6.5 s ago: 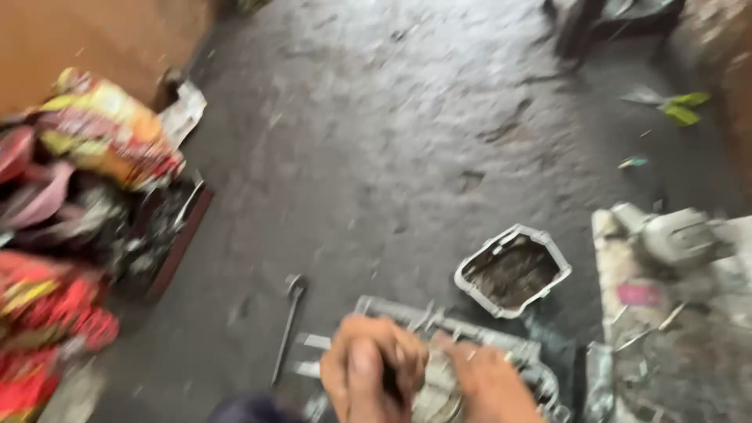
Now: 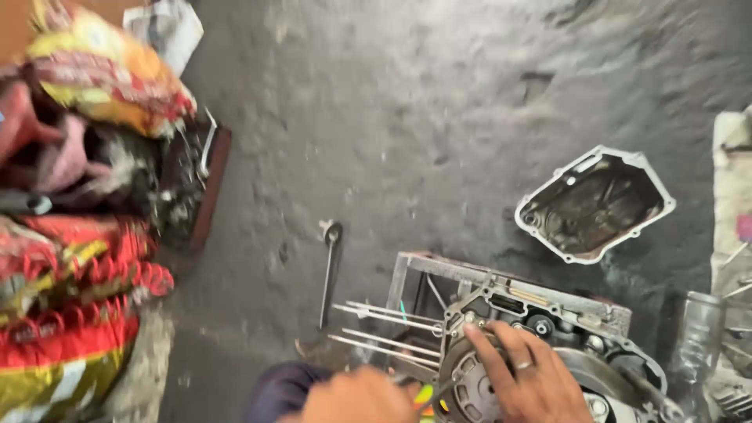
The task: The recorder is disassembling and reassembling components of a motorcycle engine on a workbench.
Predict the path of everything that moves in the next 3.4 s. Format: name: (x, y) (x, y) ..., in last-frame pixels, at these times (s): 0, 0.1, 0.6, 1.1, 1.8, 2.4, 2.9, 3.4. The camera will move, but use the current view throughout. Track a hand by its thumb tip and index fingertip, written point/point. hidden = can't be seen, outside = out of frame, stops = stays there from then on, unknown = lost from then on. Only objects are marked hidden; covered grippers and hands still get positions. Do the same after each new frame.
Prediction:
screwdriver with dark green handle: hidden hidden outside outside (501, 413) outside outside outside
left hand: (405, 403)/(381, 403) outside/(411, 416) outside outside outside outside outside outside
right hand: (484, 384)/(472, 317) (470, 415)/(467, 328) outside outside/(506, 422) outside/(549, 408) outside/(552, 395) outside outside

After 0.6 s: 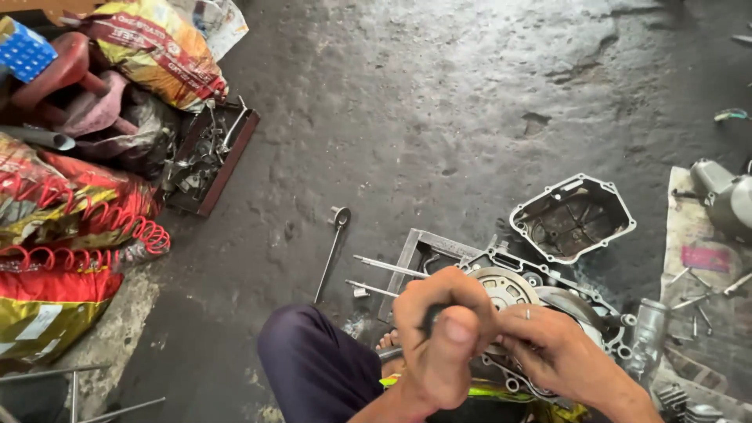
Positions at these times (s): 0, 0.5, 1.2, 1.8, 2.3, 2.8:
screwdriver with dark green handle: (437, 320) (458, 314) (503, 295) (539, 340) (526, 335) (531, 301)
left hand: (456, 321)/(480, 325) (499, 312)/(506, 318) (536, 303)/(531, 294) (572, 358)/(580, 356) (578, 337)/(568, 343) (577, 299)/(572, 308)
right hand: (504, 348)/(491, 330) (506, 349)/(495, 333) (526, 347)/(527, 333) (528, 359)/(527, 331) (546, 388)/(533, 355) (546, 365)/(530, 348)

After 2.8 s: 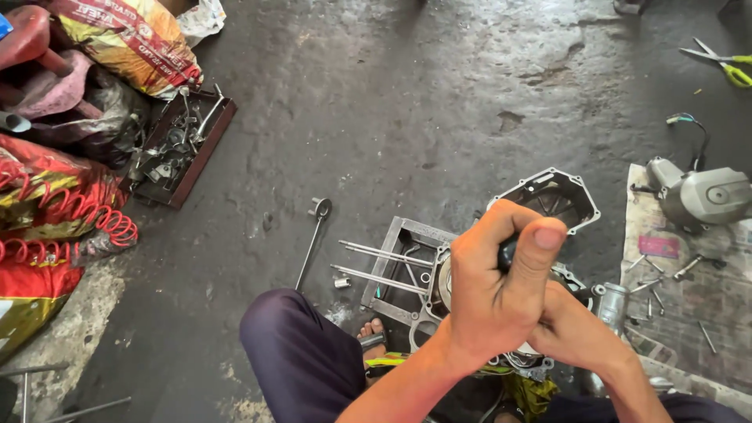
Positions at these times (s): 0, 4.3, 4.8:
right hand: (522, 322)/(508, 308) (444, 309)/(479, 230) (454, 296)/(455, 253)

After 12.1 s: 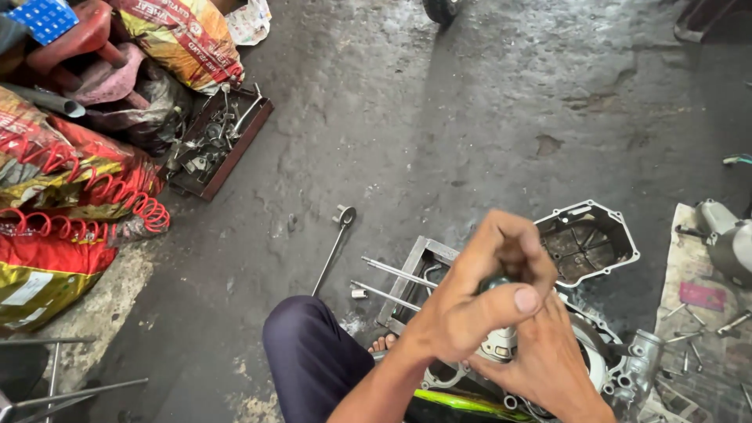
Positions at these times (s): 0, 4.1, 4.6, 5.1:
screwdriver with dark green handle: (495, 287) hidden hidden (469, 274)
right hand: (469, 353)/(495, 284) (477, 350)/(463, 320) (459, 369)/(451, 348) (472, 341)/(518, 267)

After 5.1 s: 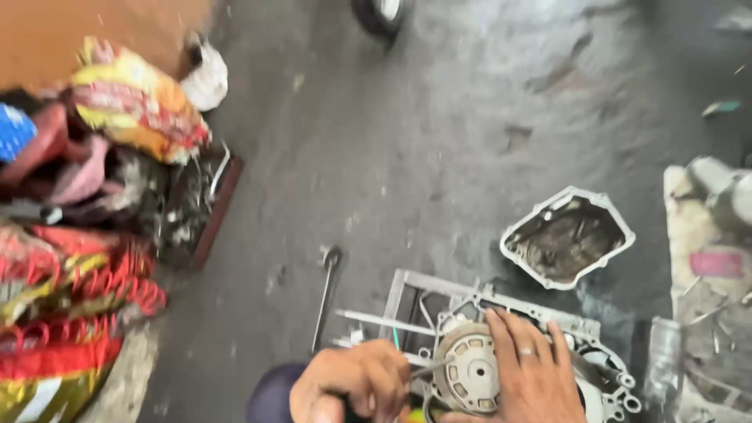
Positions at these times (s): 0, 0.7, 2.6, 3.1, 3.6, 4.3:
screwdriver with dark green handle: (382, 390) outside hidden hidden outside hidden
left hand: (318, 420)/(352, 416) outside (273, 393)/(278, 400) unknown
right hand: (455, 402)/(488, 310) outside/(447, 360) (461, 394)/(450, 371) (471, 409)/(451, 399) (493, 400)/(481, 355) outside

